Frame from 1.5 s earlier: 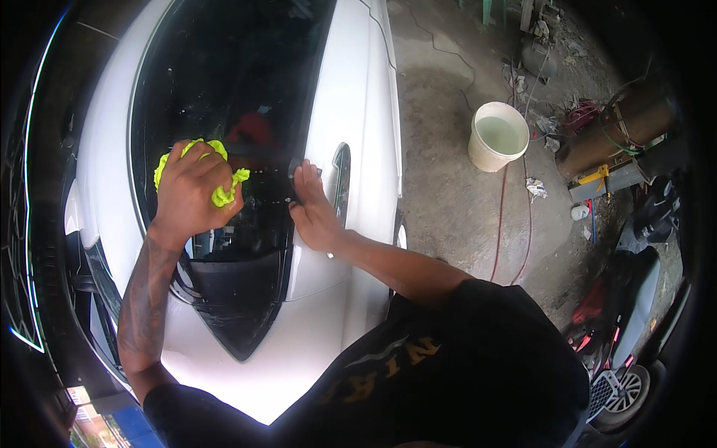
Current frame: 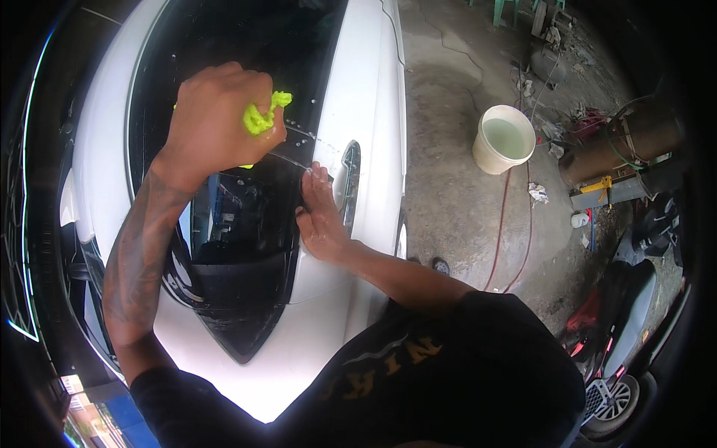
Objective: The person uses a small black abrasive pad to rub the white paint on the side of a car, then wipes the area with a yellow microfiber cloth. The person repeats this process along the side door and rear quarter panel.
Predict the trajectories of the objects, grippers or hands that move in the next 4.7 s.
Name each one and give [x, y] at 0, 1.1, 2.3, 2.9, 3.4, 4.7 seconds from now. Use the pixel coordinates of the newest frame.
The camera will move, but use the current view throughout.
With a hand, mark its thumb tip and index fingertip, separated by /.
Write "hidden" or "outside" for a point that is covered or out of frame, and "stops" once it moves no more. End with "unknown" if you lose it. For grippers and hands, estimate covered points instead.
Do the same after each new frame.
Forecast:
yellow microfiber cloth: [249, 119] [190, 118] [201, 124] [216, 129] [250, 82] [89, 142]
small black abrasive pad: [319, 178] [344, 107] [346, 86] [330, 128] [328, 143] [335, 114]
left hand: [271, 112]/[249, 111] [207, 114]/[184, 116] [218, 126]/[197, 125] [239, 154]/[258, 121] [278, 100]/[281, 84] [91, 125]/[80, 122]
right hand: [301, 211]/[309, 174] [332, 119]/[337, 97] [339, 93]/[349, 79] [310, 147]/[322, 116] [301, 168]/[317, 134] [317, 130]/[330, 106]

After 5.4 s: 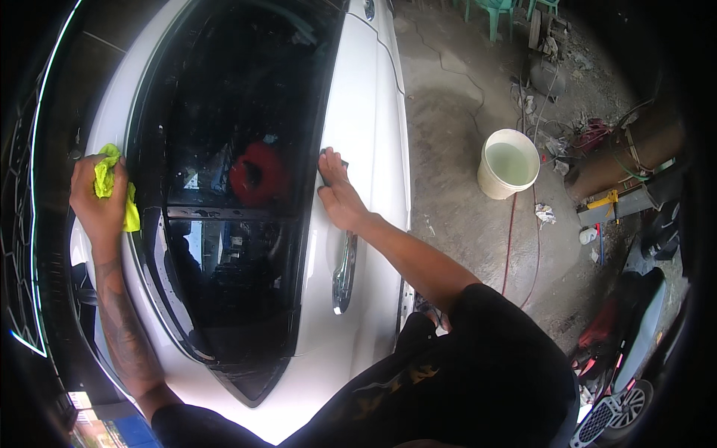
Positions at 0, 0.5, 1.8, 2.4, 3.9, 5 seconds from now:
yellow microfiber cloth: [113, 184] [110, 179] hidden [135, 176] [118, 178] [118, 178]
small black abrasive pad: [333, 162] [336, 157] [329, 216] [328, 188] [348, 130] [323, 206]
right hand: [326, 177]/[327, 148] [323, 182]/[331, 149] [322, 257]/[325, 217] [317, 208]/[329, 180] [339, 151]/[348, 128] [319, 216]/[320, 180]

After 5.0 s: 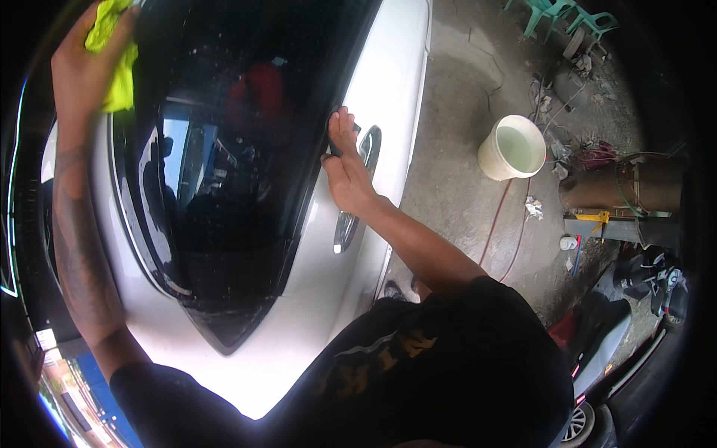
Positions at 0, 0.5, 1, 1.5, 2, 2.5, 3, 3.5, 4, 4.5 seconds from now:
yellow microfiber cloth: [114, 54] [168, 148] [292, 257] [286, 249] [262, 235] [215, 232] [220, 248] [219, 244] [234, 251] [244, 252]
small black abrasive pad: [344, 130] [319, 235] [356, 282] [334, 264] [334, 254] [343, 259] [344, 254] [358, 240] [351, 246] [335, 261]
left hand: [132, 21]/[116, 12] [210, 100]/[196, 84] [310, 302]/[325, 267] [308, 267]/[312, 258] [282, 249]/[285, 235] [227, 238]/[224, 222] [225, 252]/[223, 239] [225, 250]/[224, 236] [241, 260]/[249, 245] [253, 262]/[259, 246]
right hand: [337, 139]/[346, 102] [309, 289]/[305, 246] [347, 309]/[356, 275] [316, 287]/[330, 252] [315, 269]/[336, 237] [322, 274]/[346, 242] [325, 271]/[350, 240] [341, 261]/[364, 229] [340, 276]/[350, 240] [314, 289]/[332, 252]

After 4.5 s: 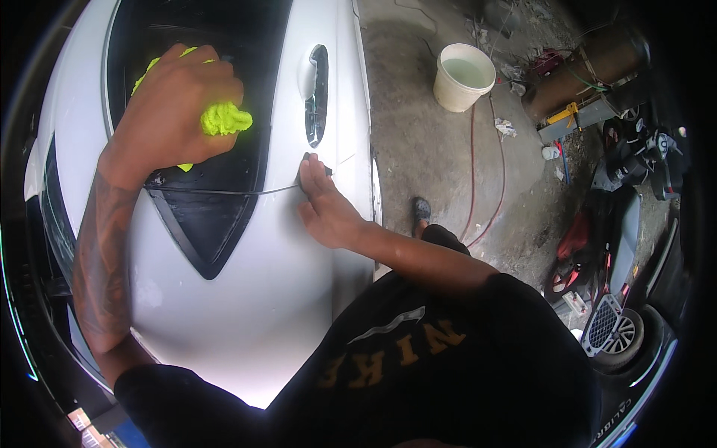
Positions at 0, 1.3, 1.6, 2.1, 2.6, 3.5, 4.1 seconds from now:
yellow microfiber cloth: [211, 115] [219, 119] [220, 116] [238, 140] [227, 119] [232, 101] [235, 99]
small black abrasive pad: [315, 170] [331, 168] [323, 173] [331, 164] [332, 166] [299, 164] [302, 167]
left hand: [220, 130]/[225, 102] [230, 138]/[230, 111] [232, 138]/[232, 109] [261, 168]/[268, 148] [246, 144]/[253, 117] [256, 132]/[263, 102] [267, 121]/[270, 92]
right hand: [302, 206]/[310, 166] [315, 193]/[332, 158] [313, 202]/[325, 166] [323, 198]/[327, 158] [325, 199]/[328, 160] [296, 212]/[293, 162] [307, 212]/[298, 164]

